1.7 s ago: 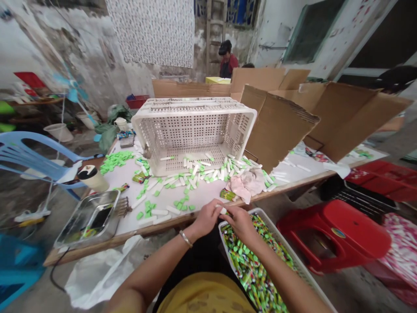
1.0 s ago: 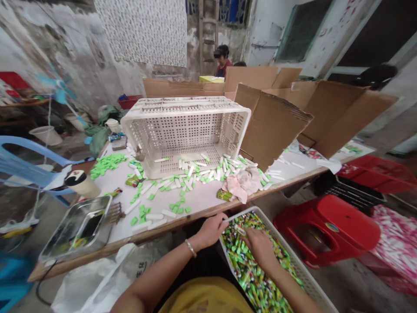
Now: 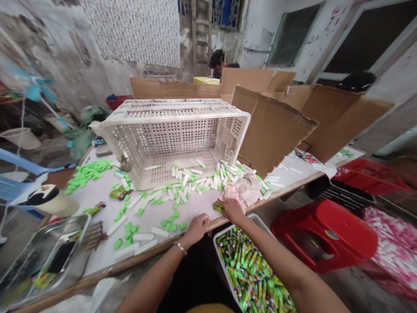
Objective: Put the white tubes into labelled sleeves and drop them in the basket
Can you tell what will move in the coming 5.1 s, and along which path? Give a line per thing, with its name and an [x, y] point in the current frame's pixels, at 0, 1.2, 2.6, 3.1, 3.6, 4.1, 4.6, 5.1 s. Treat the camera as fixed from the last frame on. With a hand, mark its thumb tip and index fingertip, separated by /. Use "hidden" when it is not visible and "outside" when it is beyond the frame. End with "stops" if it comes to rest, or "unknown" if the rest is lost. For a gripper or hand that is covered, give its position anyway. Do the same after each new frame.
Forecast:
bunch of printed sleeves: [220, 206] [220, 204] [222, 209] [220, 237] [223, 231] [232, 248] [248, 260] [251, 258]
white tube with green cap: hidden hidden hidden hidden [194, 203] [206, 238] [214, 246] [220, 235]
left hand: [209, 219]/[210, 224] [217, 203]/[219, 202] [216, 217]/[216, 219] [186, 199]/[188, 198] [195, 204]/[197, 203] [218, 231]/[214, 233] [225, 239]/[222, 237] [231, 239]/[230, 237]
right hand: [223, 209]/[224, 206] [223, 209]/[224, 202] [215, 216]/[215, 218] [217, 233]/[215, 234] [215, 229]/[219, 225] [222, 234]/[219, 230] [227, 242]/[228, 241] [228, 250]/[231, 242]

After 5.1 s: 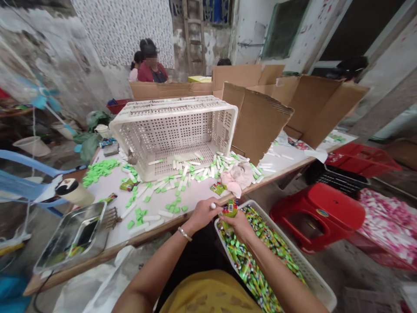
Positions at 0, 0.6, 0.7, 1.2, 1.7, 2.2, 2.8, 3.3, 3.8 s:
bunch of printed sleeves: [230, 210] [228, 215] [229, 218] [224, 210] [232, 210] [228, 210] stops
white tube with green cap: [214, 207] [208, 210] [206, 209] [208, 214] [206, 208] [209, 219] [207, 222] [206, 220] [203, 196]
left hand: [222, 209]/[222, 208] [217, 206]/[214, 208] [214, 204]/[211, 206] [217, 209]/[213, 211] [209, 205]/[209, 204] [217, 212]/[215, 215] [216, 215]/[214, 218] [213, 211]/[211, 213] [197, 186]/[199, 189]
right hand: [220, 217]/[223, 212] [224, 209]/[221, 212] [226, 207]/[223, 210] [213, 215]/[216, 212] [222, 209]/[222, 212] [218, 213]/[219, 214] [216, 213]/[217, 217] [218, 209]/[216, 215] [217, 210]/[215, 210]

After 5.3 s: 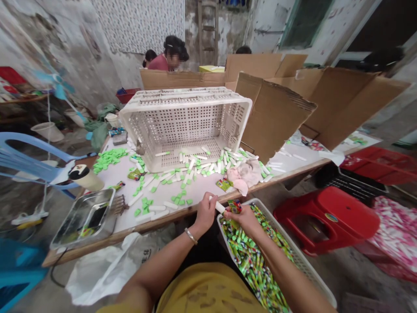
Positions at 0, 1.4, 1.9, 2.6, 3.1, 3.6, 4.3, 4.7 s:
bunch of printed sleeves: [235, 207] [237, 192] [243, 192] [236, 184] [229, 181] [227, 180] [238, 190] [234, 193]
white tube with green cap: [219, 207] [222, 202] [225, 201] [203, 201] [207, 189] [213, 192] [218, 199] [214, 199]
printed green sleeve: [228, 213] [229, 194] [232, 194] [211, 190] [217, 181] [221, 183] [225, 194] [221, 195]
left hand: [216, 196]/[216, 202] [218, 199]/[218, 204] [221, 198]/[220, 202] [199, 198]/[200, 201] [208, 190]/[207, 190] [213, 193]/[213, 192] [216, 198]/[217, 198] [206, 190]/[215, 187]
right hand: [224, 213]/[226, 212] [227, 195]/[225, 197] [235, 194]/[236, 202] [237, 183]/[239, 182] [227, 179]/[227, 183] [221, 181]/[218, 182] [227, 191]/[227, 192] [220, 194]/[221, 195]

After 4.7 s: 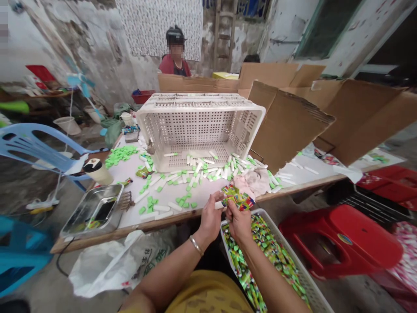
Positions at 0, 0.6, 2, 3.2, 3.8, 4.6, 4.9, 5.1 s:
bunch of printed sleeves: [242, 201] [246, 196] [240, 203] [268, 234] [233, 214] [222, 249] [230, 236] [230, 227]
white tube with green cap: hidden hidden hidden hidden hidden hidden [85, 187] [186, 198]
left hand: [213, 195]/[222, 193] [225, 207]/[228, 210] [216, 191]/[225, 188] [208, 186]/[209, 189] [191, 182]/[193, 180] unknown
right hand: [228, 200]/[228, 202] [234, 193]/[232, 192] [227, 204]/[228, 206] [258, 231]/[273, 242] [226, 211]/[225, 209] [217, 235]/[217, 240] [224, 224]/[222, 223] [223, 221]/[222, 220]

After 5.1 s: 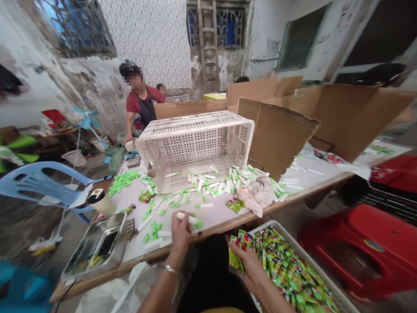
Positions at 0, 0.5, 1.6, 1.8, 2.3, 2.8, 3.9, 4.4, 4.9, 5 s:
bunch of printed sleeves: [238, 248] [257, 234] [242, 232] [238, 241] [239, 242] [242, 245] [249, 240] [249, 235] [266, 234] [271, 234]
white tube with green cap: [189, 219] [226, 229] [220, 244] [218, 248] [216, 250] [217, 250] [223, 222] [228, 230] [248, 233] [251, 233]
printed green sleeve: hidden hidden [234, 232] [230, 240] [229, 244] [232, 243] [241, 243] [243, 255] [262, 244] [265, 245]
left hand: [187, 211]/[184, 211] [231, 221]/[229, 223] [229, 233]/[230, 233] [226, 238]/[227, 242] [223, 240]/[225, 239] [226, 240]/[226, 240] [217, 212]/[219, 211] [225, 219]/[226, 218] [246, 223]/[246, 229] [249, 222]/[249, 228]
right hand: [230, 241]/[229, 240] [246, 227]/[248, 228] [231, 231]/[230, 231] [224, 242]/[224, 240] [225, 243]/[230, 249] [234, 240]/[233, 250] [237, 237]/[239, 245] [238, 240]/[235, 239] unknown

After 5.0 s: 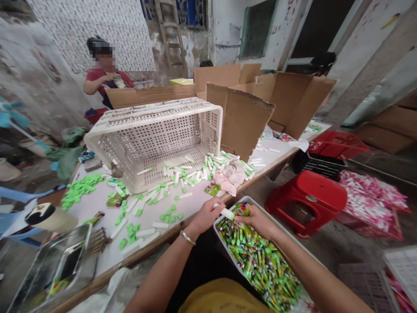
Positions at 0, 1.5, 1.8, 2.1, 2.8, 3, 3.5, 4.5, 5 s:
bunch of printed sleeves: [242, 210] [246, 215] [231, 215] [217, 217] [219, 219] [216, 215] [234, 218] [225, 216] [229, 210]
white tube with green cap: hidden [183, 188] [193, 197] [201, 220] [201, 227] [199, 229] [203, 218] [207, 213] [214, 215]
printed green sleeve: hidden hidden hidden [211, 219] [213, 216] [211, 216] [225, 223] [222, 229] [223, 220]
left hand: [224, 204]/[224, 209] [184, 194]/[187, 193] [196, 200]/[196, 198] [211, 215]/[208, 218] [212, 217]/[207, 224] [210, 218]/[205, 225] [200, 211]/[197, 208] [204, 204]/[204, 202] [211, 210]/[214, 210]
right hand: [234, 219]/[235, 221] [239, 211]/[240, 216] [225, 214]/[222, 215] [209, 220]/[209, 219] [214, 213]/[211, 213] [207, 227]/[207, 217] [224, 217]/[224, 223] [217, 224]/[214, 220] [222, 216]/[219, 220]

